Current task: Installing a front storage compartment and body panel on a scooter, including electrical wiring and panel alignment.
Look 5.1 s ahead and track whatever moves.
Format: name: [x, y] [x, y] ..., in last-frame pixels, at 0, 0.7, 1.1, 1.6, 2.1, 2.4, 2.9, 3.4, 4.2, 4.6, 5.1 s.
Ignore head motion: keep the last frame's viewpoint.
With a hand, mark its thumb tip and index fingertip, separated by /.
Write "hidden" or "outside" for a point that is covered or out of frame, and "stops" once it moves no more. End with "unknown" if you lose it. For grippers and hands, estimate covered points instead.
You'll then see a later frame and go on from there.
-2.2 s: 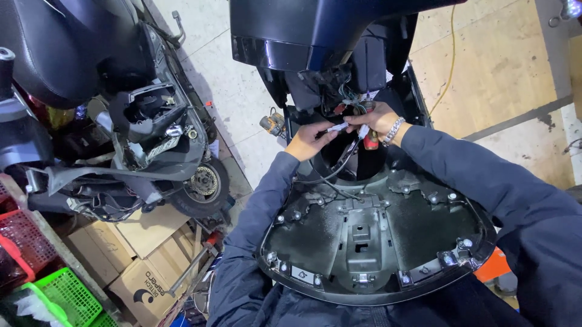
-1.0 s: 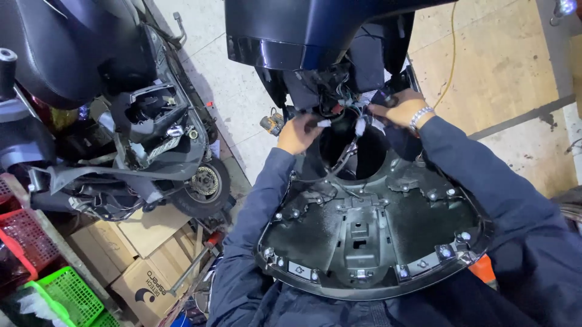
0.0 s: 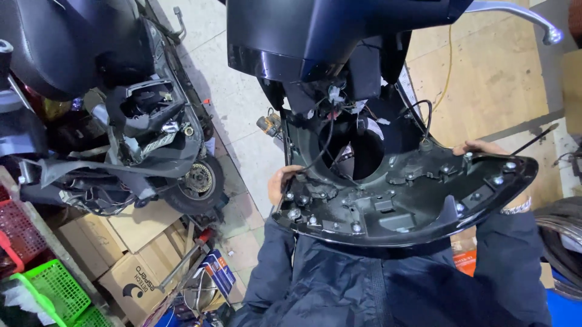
black scooter front panel: [396, 205] [362, 169] [339, 120] [341, 111] [344, 102] [341, 98] [341, 102] [378, 91] [338, 109] [335, 109] [332, 106]
red-handled screwdriver: [518, 153] [468, 138] [431, 99] [424, 74] [417, 72] [417, 67] [415, 72] [427, 62] [422, 64] [424, 60] [456, 5]
left hand: [279, 170]/[300, 169] [263, 146]/[287, 145] [255, 116]/[255, 109] [256, 95]/[268, 97] [249, 93]/[262, 94] [252, 88]/[257, 88] [265, 102]/[270, 99] [260, 85]/[264, 78] [249, 91]/[252, 91] [246, 90]/[253, 90] [246, 83]/[256, 88]
right hand: [478, 160]/[466, 144] [454, 122]/[447, 150] [425, 87]/[418, 92] [418, 55]/[418, 70] [414, 51]/[409, 71] [414, 47]/[412, 59] [409, 69]/[410, 73] [422, 44]/[417, 47] [414, 49]/[414, 62] [427, 52]/[420, 49] [410, 70]/[410, 69]

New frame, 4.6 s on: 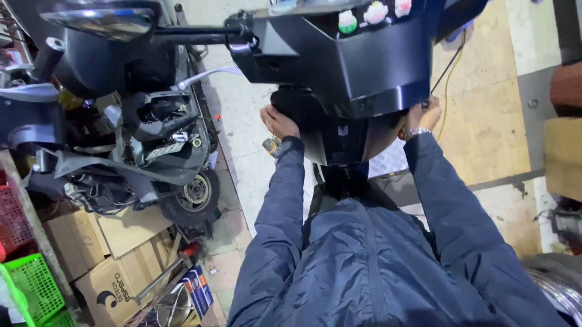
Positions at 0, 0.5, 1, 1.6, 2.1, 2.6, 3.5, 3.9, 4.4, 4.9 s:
black scooter front panel: [344, 134] [343, 131] [342, 129] [335, 138] [342, 143] [338, 137] [366, 127] [366, 127] [366, 127] hidden
red-handled screwdriver: [426, 103] [458, 61] [466, 61] [442, 83] [424, 98] [420, 99] [440, 102] [524, 118] [571, 36] [482, 9]
left hand: [266, 106]/[271, 107] [268, 100]/[275, 106] [266, 97]/[274, 102] [279, 99]/[283, 103] [283, 73]/[291, 79] [270, 84]/[277, 86] [272, 88]/[277, 92] [433, 134]/[435, 130] [522, 49]/[518, 51] outside
right hand: [429, 97]/[424, 93] [414, 109]/[414, 109] [409, 99]/[411, 97] [404, 74]/[409, 73] [413, 76]/[414, 76] [410, 73]/[411, 78] [434, 83]/[425, 90] [524, 98]/[506, 98] [565, 12]/[551, 17] outside

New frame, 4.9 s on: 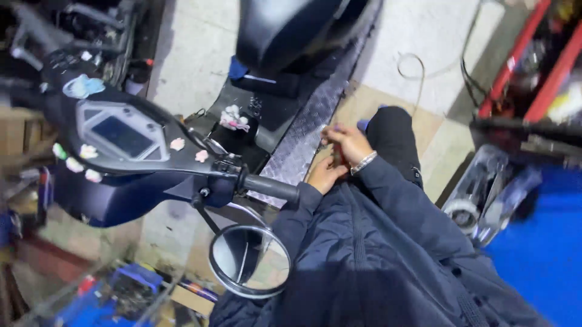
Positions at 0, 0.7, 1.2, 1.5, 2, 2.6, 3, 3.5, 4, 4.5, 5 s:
red-handled screwdriver: [323, 165] [303, 96] [292, 103] [286, 107] [261, 92] [249, 80] [253, 83] [251, 85] [240, 85] [213, 122] [211, 124]
chrome ignition lock ring: hidden hidden hidden [248, 96] [202, 75] [182, 58] [184, 62] [181, 63] [177, 68] [165, 94] [165, 94]
left hand: [349, 168]/[345, 160] [296, 115]/[298, 117] [270, 112]/[262, 112] [261, 101]/[260, 108] [228, 92]/[218, 99] [211, 76]/[199, 79] [213, 77]/[198, 80] [207, 79]/[197, 84] [208, 91]/[203, 96] [229, 101]/[235, 112] [243, 108]/[245, 110]
right hand: [325, 132]/[322, 129] [294, 92]/[307, 96] [305, 107]/[309, 109] [267, 99]/[269, 94] [228, 89]/[229, 97] [220, 77]/[228, 81] [223, 79]/[220, 88] [223, 81]/[218, 91] [211, 86]/[205, 89] [186, 118]/[173, 108] [185, 118]/[173, 110]

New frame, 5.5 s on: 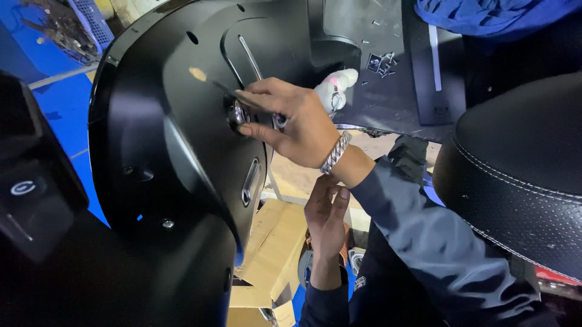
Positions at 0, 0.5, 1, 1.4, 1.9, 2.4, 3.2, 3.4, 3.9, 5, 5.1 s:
red-handled screwdriver: [276, 118] [269, 123] [274, 99] [369, 167] [373, 227] [393, 216] [442, 139] stops
left hand: [343, 188]/[344, 172] [341, 189]/[342, 176] [319, 173]/[309, 158] [387, 220]/[388, 223] [386, 175]/[362, 176] [411, 171]/[401, 164] [384, 105]/[379, 100] [404, 122]/[401, 110] outside outside outside
right hand: [241, 125]/[238, 96] [235, 130]/[233, 105] [228, 106]/[244, 100] [360, 185]/[353, 142] [419, 280]/[413, 230] [398, 254]/[410, 205] [407, 166]/[407, 153] [433, 226]/[434, 214] outside outside outside

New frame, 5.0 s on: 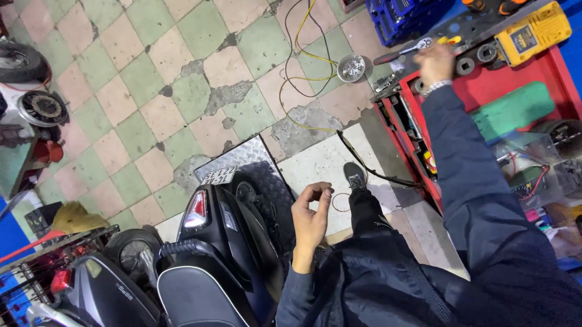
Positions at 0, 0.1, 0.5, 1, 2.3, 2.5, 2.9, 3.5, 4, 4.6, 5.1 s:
thin yellow-handled screwdriver: [447, 41] [477, 10] [284, 176] outside outside outside outside outside outside outside outside
left hand: [327, 190]/[330, 187] [330, 194]/[333, 192] [279, 241]/[271, 232] outside outside outside outside outside outside outside outside
right hand: [413, 57]/[422, 49] [490, 16]/[480, 12] [284, 164]/[281, 140] [212, 319]/[212, 311] outside outside outside outside outside outside outside

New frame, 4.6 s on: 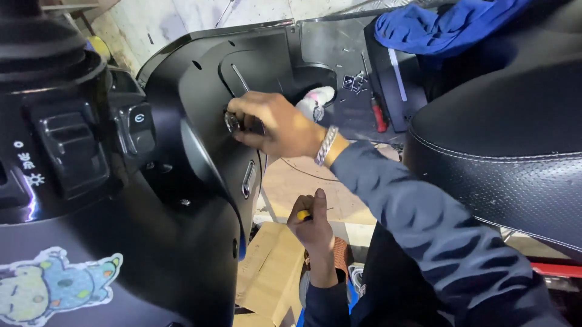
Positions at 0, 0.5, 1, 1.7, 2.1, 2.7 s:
red-handled screwdriver: [376, 107] [376, 107] [376, 107] [377, 125] [377, 159] [383, 264]
thin yellow-handled screwdriver: [305, 214] [313, 179] [329, 139] [337, 120] [342, 123] [342, 123]
left hand: [319, 192]/[317, 217] [323, 177]/[322, 182] [328, 145]/[325, 144] [340, 119]/[339, 115] [359, 127]/[357, 128] [359, 222]/[361, 220]
right hand: [235, 134]/[224, 109] [307, 129]/[311, 116] [377, 160]/[382, 152] [374, 144]/[382, 134] [380, 172]/[382, 164] [384, 237]/[387, 234]

